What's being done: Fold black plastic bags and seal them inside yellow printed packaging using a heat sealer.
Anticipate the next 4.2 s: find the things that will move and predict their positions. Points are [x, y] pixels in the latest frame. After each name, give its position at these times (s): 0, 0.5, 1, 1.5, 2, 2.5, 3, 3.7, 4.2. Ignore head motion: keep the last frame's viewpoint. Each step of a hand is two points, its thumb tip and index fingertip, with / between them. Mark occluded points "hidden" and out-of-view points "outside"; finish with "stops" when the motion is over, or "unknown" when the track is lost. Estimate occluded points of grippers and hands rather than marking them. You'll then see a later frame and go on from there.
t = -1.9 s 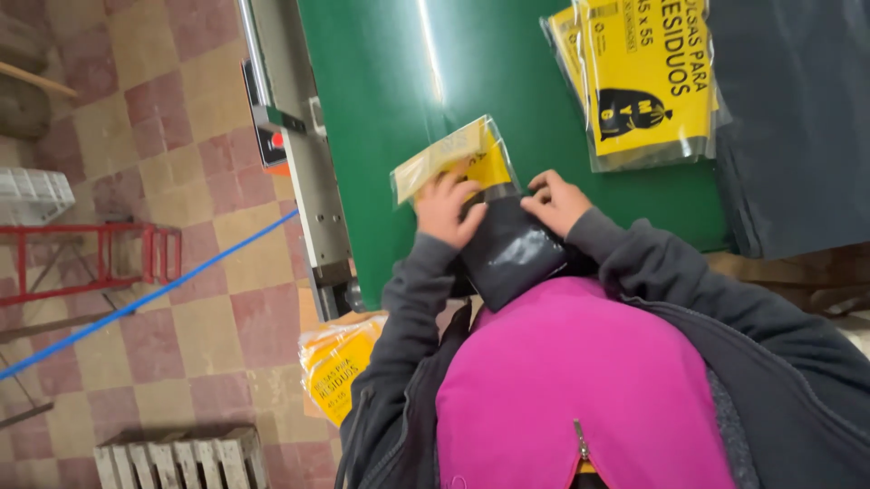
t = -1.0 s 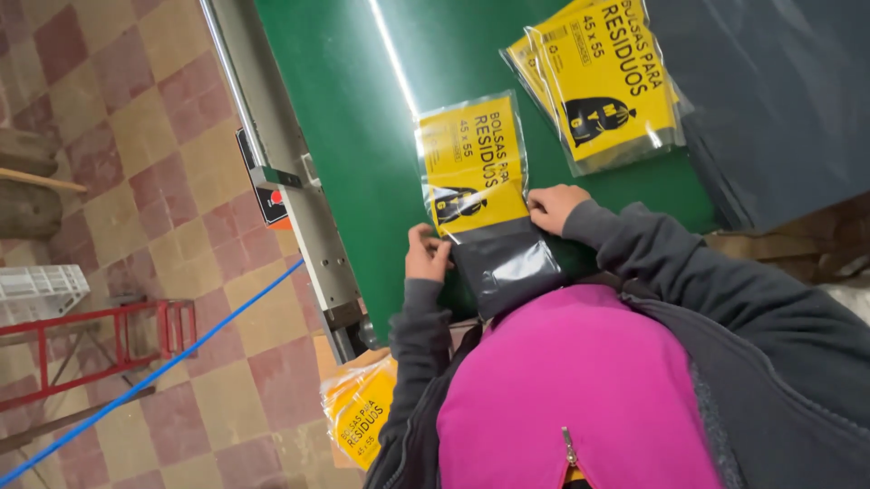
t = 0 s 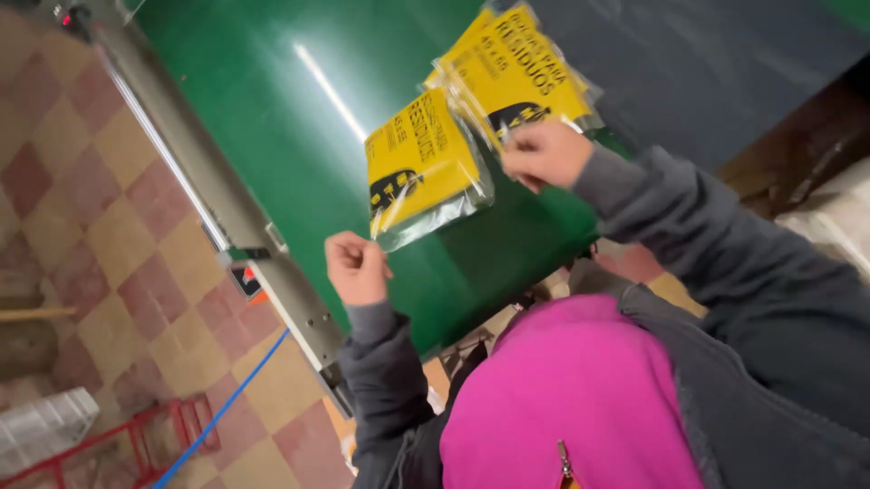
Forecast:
yellow printed package: [424, 170] [437, 201] stops
stack of black plastic bags: [707, 75] outside outside outside outside outside outside outside outside
left hand: [373, 251]/[363, 250] [652, 207]/[662, 152] [713, 124]/[717, 94] [630, 100]/[626, 101] [609, 101]/[604, 101] [582, 115]/[580, 124] [584, 107]/[579, 100] [760, 74]/[740, 94] [715, 14]/[681, 21]
right hand: [510, 163]/[519, 176] [713, 193]/[701, 188] outside outside outside outside [829, 41]/[823, 31] [766, 128]/[748, 111] [834, 62]/[836, 52]

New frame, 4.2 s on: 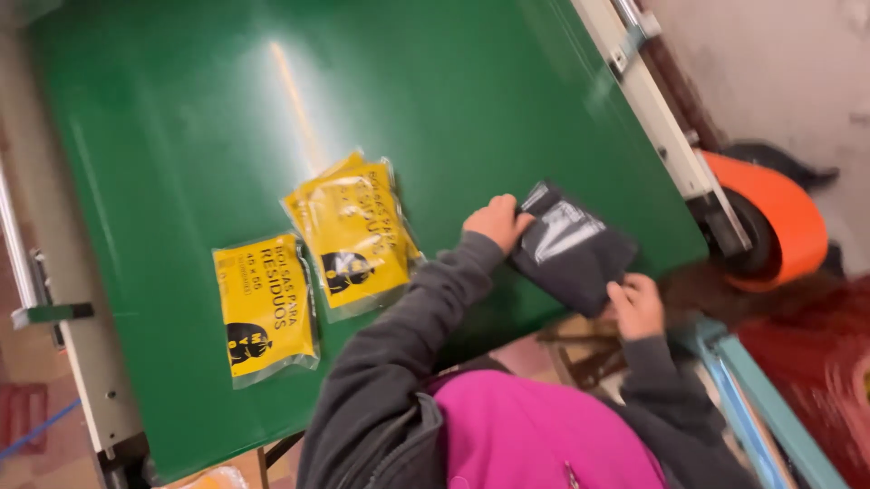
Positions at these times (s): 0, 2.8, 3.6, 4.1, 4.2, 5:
stack of black plastic bags: [574, 250] [494, 275] [516, 350] [504, 316] [505, 302] [473, 291]
yellow printed package: hidden outside [454, 209] [462, 213] [462, 212] [430, 194]
left hand: [533, 217]/[513, 209] outside [468, 251]/[462, 241] [478, 244]/[475, 239] [478, 249]/[478, 240] [473, 226]/[467, 212]
right hand: [618, 286]/[626, 274] [498, 268]/[506, 265] [548, 347]/[546, 327] [530, 310]/[530, 293] [527, 299]/[530, 290] [478, 292]/[484, 268]

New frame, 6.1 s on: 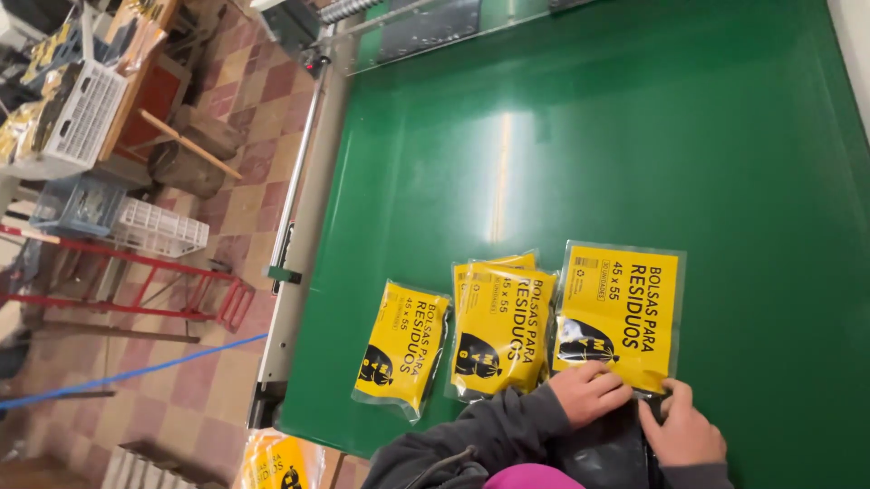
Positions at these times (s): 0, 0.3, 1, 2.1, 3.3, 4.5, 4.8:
stack of black plastic bags: [608, 446] [600, 429] outside outside hidden hidden hidden
yellow printed package: [618, 315] [609, 312] [614, 382] outside [644, 426] [669, 394] [663, 423]
yellow printed package: [503, 330] [503, 330] [503, 330] [503, 330] [503, 330] [500, 306] [504, 302]
left hand: [612, 405]/[632, 393] [562, 378]/[562, 371] [556, 456]/[560, 450] [541, 448]/[549, 423] [633, 401]/[637, 356] [531, 361]/[542, 355] [537, 359]/[547, 356]
right hand: [643, 405]/[672, 383] [649, 376]/[661, 375] [662, 474]/[673, 469] outside [602, 460]/[658, 437] [742, 483]/outside outside

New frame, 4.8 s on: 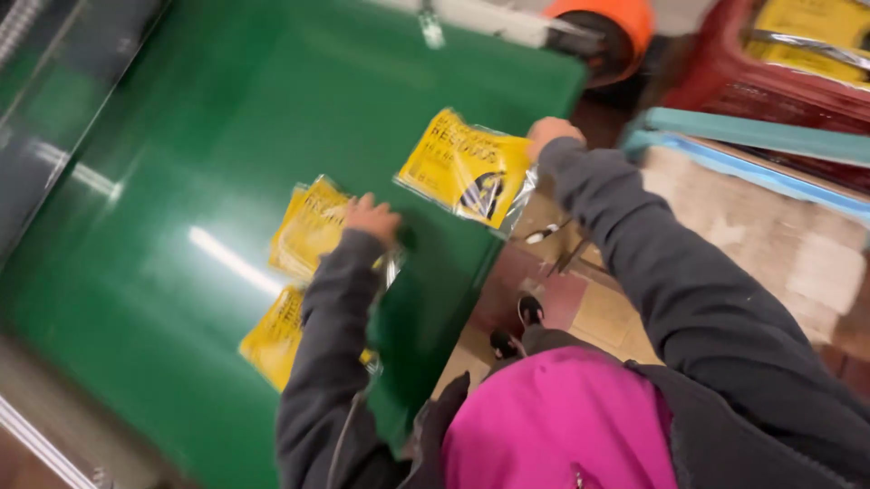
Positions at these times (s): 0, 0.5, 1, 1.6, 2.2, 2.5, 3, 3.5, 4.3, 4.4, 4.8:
yellow printed package: [469, 170] [824, 134] [833, 280] [804, 261] [800, 266] [749, 284] [760, 274] [777, 268] [788, 254] [789, 251] [829, 231]
yellow printed package: [330, 231] [512, 196] [738, 222] [733, 208] [721, 214] [690, 229] [699, 220] [705, 221] [715, 198] [723, 195] [731, 190]
left hand: [392, 232]/[393, 224] [464, 197]/[461, 191] [683, 174]/[674, 175] [727, 245]/[733, 206] [688, 204]/[688, 174] [660, 180]/[651, 178] [678, 169]/[663, 168] [682, 161]/[668, 164] [684, 140]/[672, 136] [718, 174]/[705, 151] [766, 220]/[761, 169]
right hand: [534, 145]/[532, 140] outside [851, 218]/[847, 215] [751, 259]/[784, 226] [796, 257]/[821, 239] [832, 254]/[839, 262] [839, 238]/[846, 242] [863, 230]/[869, 235] outside outside [779, 220]/[809, 183]

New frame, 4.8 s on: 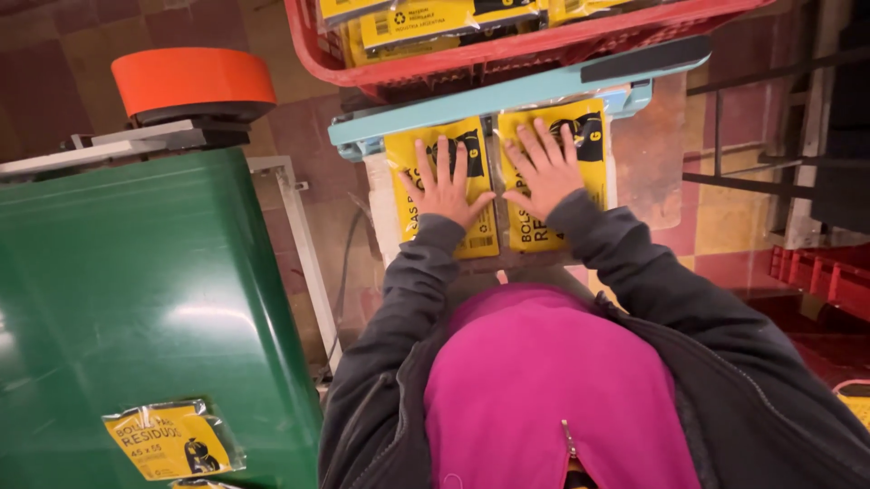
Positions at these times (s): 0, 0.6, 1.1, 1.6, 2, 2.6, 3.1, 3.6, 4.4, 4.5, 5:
light blue heat sealer: [506, 95] [506, 95] [505, 93] [495, 105] [495, 100] [494, 99] [489, 101] [494, 106] stops
left hand: [495, 194]/[459, 144] [495, 193]/[460, 142] [556, 209]/[543, 154] [556, 207]/[545, 148] [553, 208]/[540, 151] [573, 193]/[565, 133] [567, 208]/[558, 152] [513, 284]/[524, 266] [398, 199]/[392, 195] [398, 198]/[394, 197] [389, 193]/[393, 195]
right hand: [502, 194]/[508, 138] [496, 191]/[501, 134] [540, 79]/[544, 66] [532, 90]/[537, 76] [539, 81]/[541, 64] [542, 75]/[544, 65] [532, 83]/[539, 71] [527, 83]/[542, 68] stops

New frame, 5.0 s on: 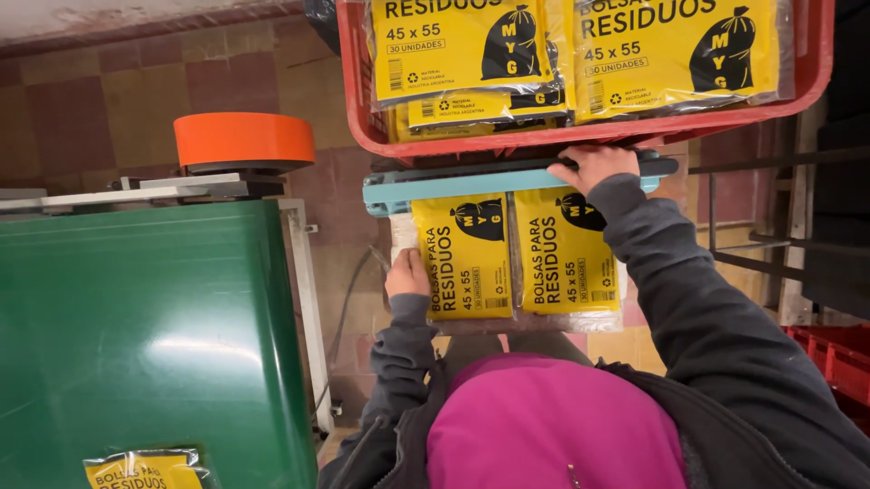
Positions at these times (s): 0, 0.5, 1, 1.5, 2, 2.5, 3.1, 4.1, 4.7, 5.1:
yellow printed package: [567, 250] [567, 250] [567, 250] [560, 248] [591, 311] [564, 117] [499, 76] hidden hidden hidden
yellow printed package: [464, 255] [462, 257] [463, 248] [466, 252] [465, 282] [497, 194] hidden hidden hidden hidden
yellow printed package: [144, 471] [144, 471] [144, 471] [144, 471] [144, 471] [144, 471] [144, 471] [144, 471] outside outside
light blue heat sealer: [517, 182] [516, 183] [530, 196] [544, 208] stops
left hand: [413, 249]/[415, 251] [424, 251]/[420, 251] [462, 256]/[422, 248] [461, 263]/[443, 255] [460, 303]/[444, 289] [407, 174]/[415, 152] [414, 18]/outside outside outside outside
right hand: [551, 167]/[567, 153] [549, 167]/[566, 155] [577, 178]/[572, 173] [570, 239]/[594, 223] [611, 310]/[603, 281] [600, 114]/[614, 87] [471, 107]/[481, 72] unknown

